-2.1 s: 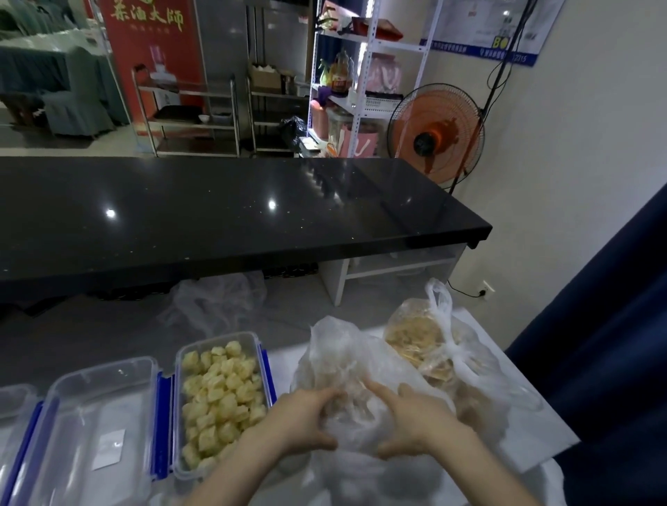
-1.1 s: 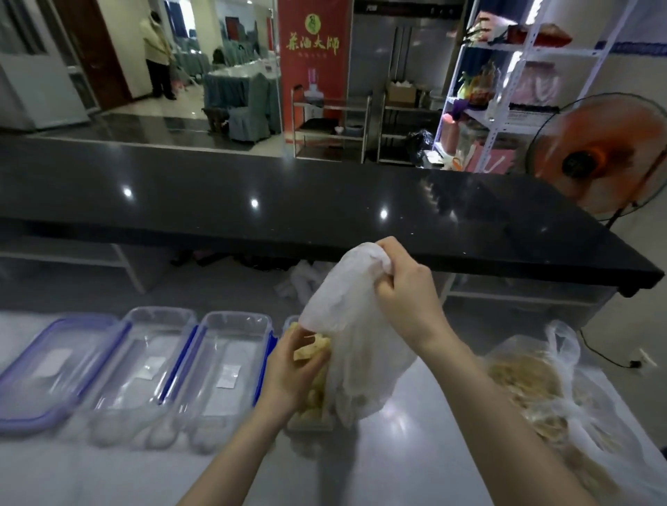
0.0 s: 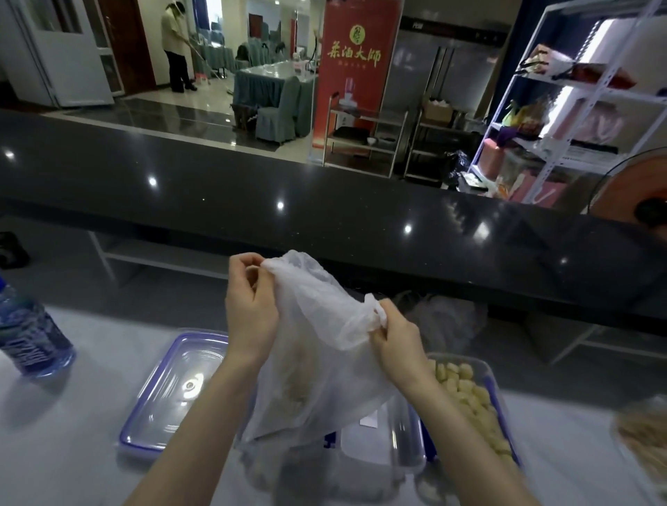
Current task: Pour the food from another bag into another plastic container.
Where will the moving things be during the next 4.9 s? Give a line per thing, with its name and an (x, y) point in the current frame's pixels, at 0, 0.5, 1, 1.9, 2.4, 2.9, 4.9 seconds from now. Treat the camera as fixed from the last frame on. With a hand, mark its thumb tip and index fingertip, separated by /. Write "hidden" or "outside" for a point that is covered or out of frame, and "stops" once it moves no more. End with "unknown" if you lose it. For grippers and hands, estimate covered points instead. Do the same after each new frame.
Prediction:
white plastic bag of thick brown food pieces: (311, 349) (357, 386) (333, 385) (367, 371) (387, 397) (388, 393) (397, 350)
left hand: (266, 263)/(268, 262) (325, 325)/(330, 325) (285, 394)/(294, 363) (333, 320)/(319, 337) (416, 357)/(409, 335) (356, 397)/(355, 370) (402, 407)/(386, 345)
right hand: (372, 317)/(368, 321) (401, 379)/(414, 321) (336, 391)/(335, 357) (400, 336)/(403, 331) (401, 380)/(388, 341) (431, 374)/(431, 365) unknown

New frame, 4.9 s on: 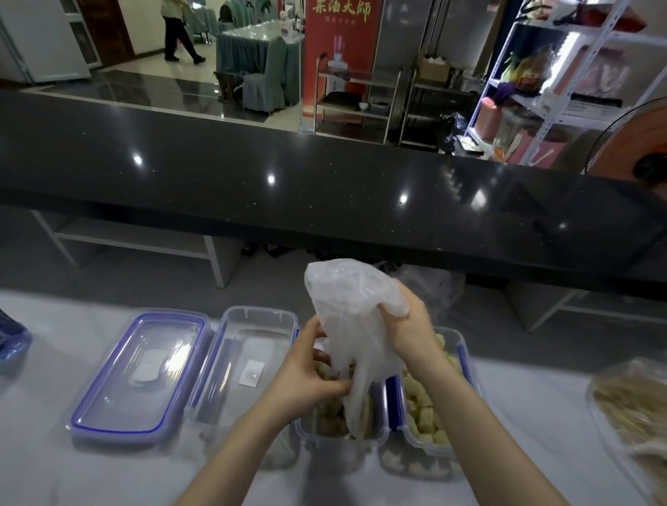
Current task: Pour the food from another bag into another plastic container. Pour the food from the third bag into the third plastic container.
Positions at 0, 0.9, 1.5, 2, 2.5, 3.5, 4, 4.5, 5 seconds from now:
white plastic bag of thick brown food pieces: (352, 323) (375, 309) (388, 328) (364, 355) (360, 350) (359, 305) (350, 289) stops
left hand: (356, 381)/(341, 318) (341, 285)/(335, 267) (336, 316)/(342, 311) (356, 357)/(364, 325) (370, 333)/(357, 309) (355, 304)/(331, 265) (350, 300)/(356, 282) (336, 327)/(336, 302) (445, 364)/(440, 348)

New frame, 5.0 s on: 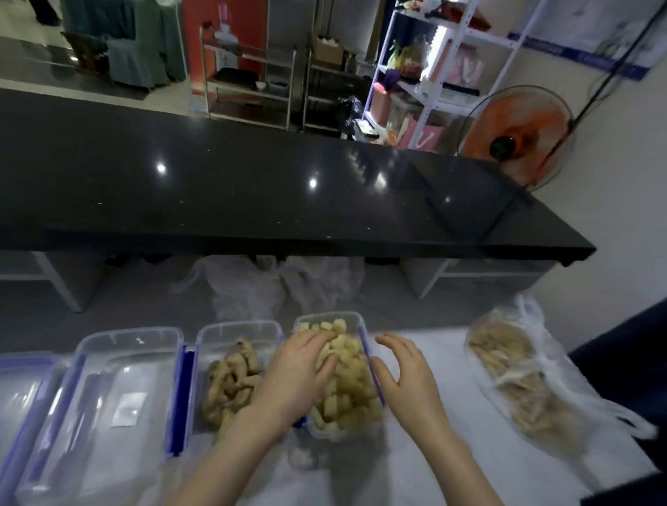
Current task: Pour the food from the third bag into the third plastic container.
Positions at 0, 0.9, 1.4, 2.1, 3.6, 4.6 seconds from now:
translucent plastic bag of tan food strips: (526, 381) (542, 384) (534, 411) (494, 421) (489, 407) (487, 419)
left hand: (339, 352)/(337, 336) (557, 388)/(556, 360) (515, 368)/(515, 365) (488, 378)/(469, 344) (439, 317)/(446, 316) (442, 361)/(465, 375)
right hand: (374, 357)/(374, 340) (573, 394)/(558, 380) (537, 380)/(535, 374) (504, 365)/(496, 343) (498, 361)/(485, 353) (476, 366)/(498, 374)

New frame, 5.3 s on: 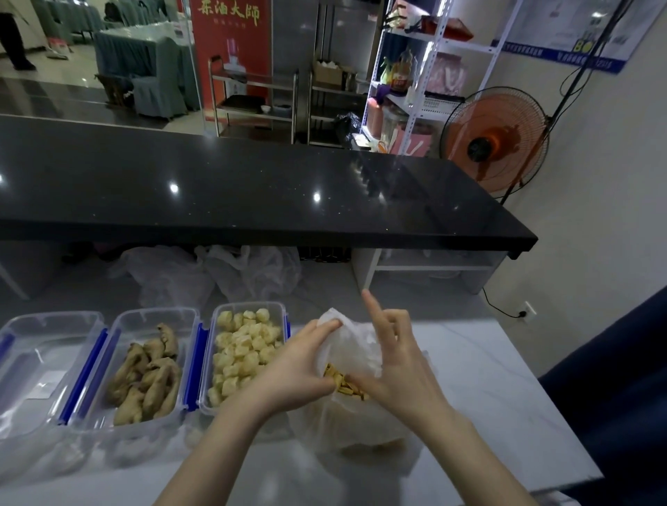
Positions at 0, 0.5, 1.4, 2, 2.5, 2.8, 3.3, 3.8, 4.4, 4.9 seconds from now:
translucent plastic bag of tan food strips: (352, 394) (365, 384) (380, 373) (240, 338) outside outside outside outside outside outside
left hand: (335, 375)/(343, 312) (355, 393)/(347, 365) (311, 366)/(325, 347) (154, 306)/(152, 296) outside outside outside outside outside outside
right hand: (342, 375)/(361, 296) (396, 360)/(389, 340) (418, 335)/(405, 327) (295, 293)/(279, 285) (21, 294)/(11, 283) outside (2, 341)/(6, 292) outside (19, 347)/(12, 356) (15, 346)/outside

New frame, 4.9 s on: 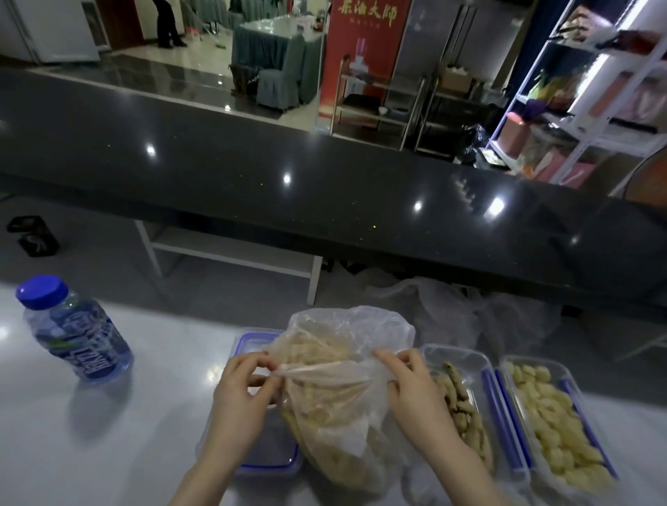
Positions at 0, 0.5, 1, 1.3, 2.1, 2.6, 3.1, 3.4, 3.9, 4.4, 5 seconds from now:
translucent plastic bag of tan food strips: (339, 391) (390, 404) (396, 410) (402, 407) (387, 396) (390, 397) (391, 393) (396, 382) (394, 394) (386, 381) (389, 377)
left hand: (279, 374)/(281, 371) (365, 341)/(363, 330) (353, 377)/(361, 364) (359, 358)/(370, 358) (345, 377)/(348, 380) (355, 320)/(363, 324) (351, 398)/(358, 384) (366, 362)/(373, 377) (382, 417)/(370, 361) (321, 341)/(330, 334) (404, 389)/(400, 352)
right hand: (393, 376)/(371, 346) (370, 380)/(381, 310) (405, 402)/(396, 349) (378, 402)/(374, 364) (383, 391)/(387, 372) (381, 345)/(372, 347) (385, 398)/(386, 355) (384, 397)/(385, 374) (404, 356)/(406, 354) (397, 411)/(411, 337) (405, 357)/(400, 345)

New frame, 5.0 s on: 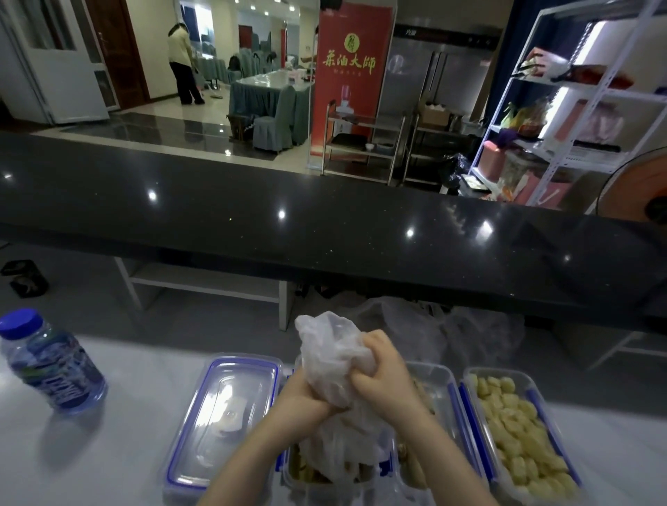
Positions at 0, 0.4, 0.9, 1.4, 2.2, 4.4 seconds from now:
translucent plastic bag of tan food strips: (336, 388) (329, 374) (313, 369) (325, 361) (327, 353) (349, 372)
left hand: (351, 400)/(347, 364) (304, 362)/(289, 327) (251, 358)/(265, 349) (330, 428)/(330, 386) (290, 361)/(283, 350) (341, 364)/(345, 369)
right hand: (349, 368)/(343, 357) (362, 347)/(367, 353) (352, 369)/(362, 342) (346, 347)/(352, 339) (345, 367)/(382, 307) (366, 388)/(390, 312)

